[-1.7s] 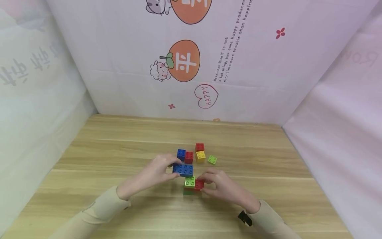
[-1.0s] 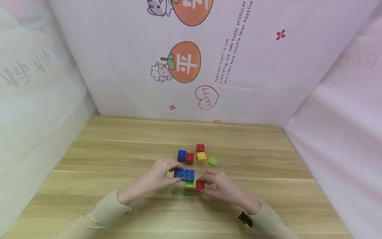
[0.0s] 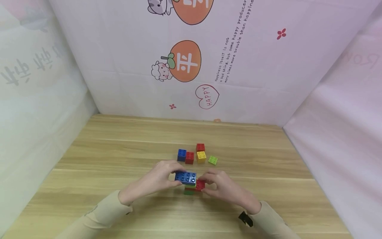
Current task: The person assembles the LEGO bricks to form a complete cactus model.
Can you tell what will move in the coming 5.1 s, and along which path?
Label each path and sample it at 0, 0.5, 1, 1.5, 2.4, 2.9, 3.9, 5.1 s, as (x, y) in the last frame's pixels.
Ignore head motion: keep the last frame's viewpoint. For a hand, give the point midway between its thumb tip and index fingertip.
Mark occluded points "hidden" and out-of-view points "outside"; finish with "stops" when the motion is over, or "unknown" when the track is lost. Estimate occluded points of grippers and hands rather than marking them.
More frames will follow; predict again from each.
left hand: (188, 178) (188, 178) (189, 178) (189, 179) (190, 180) (190, 180) (189, 172) (181, 154)

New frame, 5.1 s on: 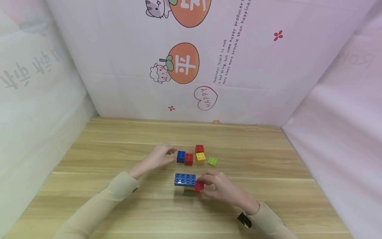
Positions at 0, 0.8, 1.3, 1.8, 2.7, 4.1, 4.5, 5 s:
square blue 2x2 brick: (181, 157) (181, 156) (181, 156) (179, 156) (175, 157) (173, 159) (172, 159) (173, 162)
left hand: (180, 155) (184, 155) (185, 155) (182, 154) (178, 155) (176, 157) (174, 158) (175, 161)

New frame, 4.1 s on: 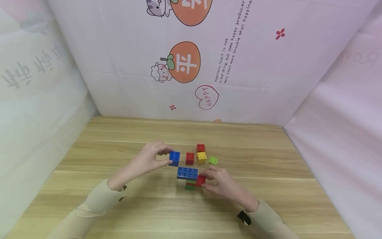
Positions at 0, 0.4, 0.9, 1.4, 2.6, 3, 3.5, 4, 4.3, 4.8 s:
square blue 2x2 brick: (174, 158) (173, 158) (174, 161) (175, 163) (176, 166) stops
left hand: (177, 157) (175, 157) (176, 161) (176, 162) (178, 166) (178, 166) (178, 166) (180, 165) stops
right hand: (204, 181) (204, 180) (204, 180) (204, 180) (204, 180) (204, 180) (200, 177) (198, 175) stops

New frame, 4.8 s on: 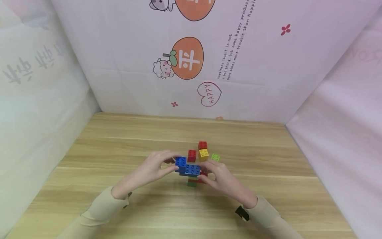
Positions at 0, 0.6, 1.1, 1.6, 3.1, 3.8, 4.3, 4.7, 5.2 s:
left hand: (185, 163) (185, 163) (185, 162) (184, 163) (184, 165) (185, 170) (189, 170) stops
right hand: (200, 172) (201, 172) (200, 172) (200, 172) (200, 173) (201, 173) (201, 173) (210, 170) (220, 161)

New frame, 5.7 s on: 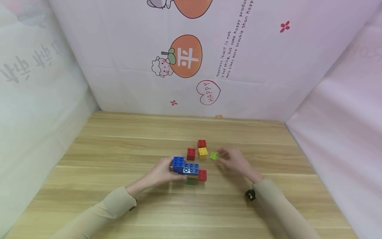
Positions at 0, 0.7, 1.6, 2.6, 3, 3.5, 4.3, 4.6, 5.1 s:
lime green square brick: (214, 156) (214, 156) (216, 157) (210, 166) (209, 171) stops
right hand: (221, 157) (220, 157) (220, 159) (215, 167) (212, 172) (211, 174) stops

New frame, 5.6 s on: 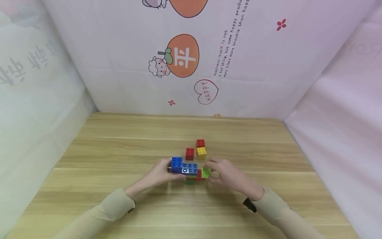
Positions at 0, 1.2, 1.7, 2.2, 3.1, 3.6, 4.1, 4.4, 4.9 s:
right hand: (209, 175) (209, 175) (208, 168) (211, 156) (210, 154) (208, 155) (207, 157) (208, 157) (212, 157)

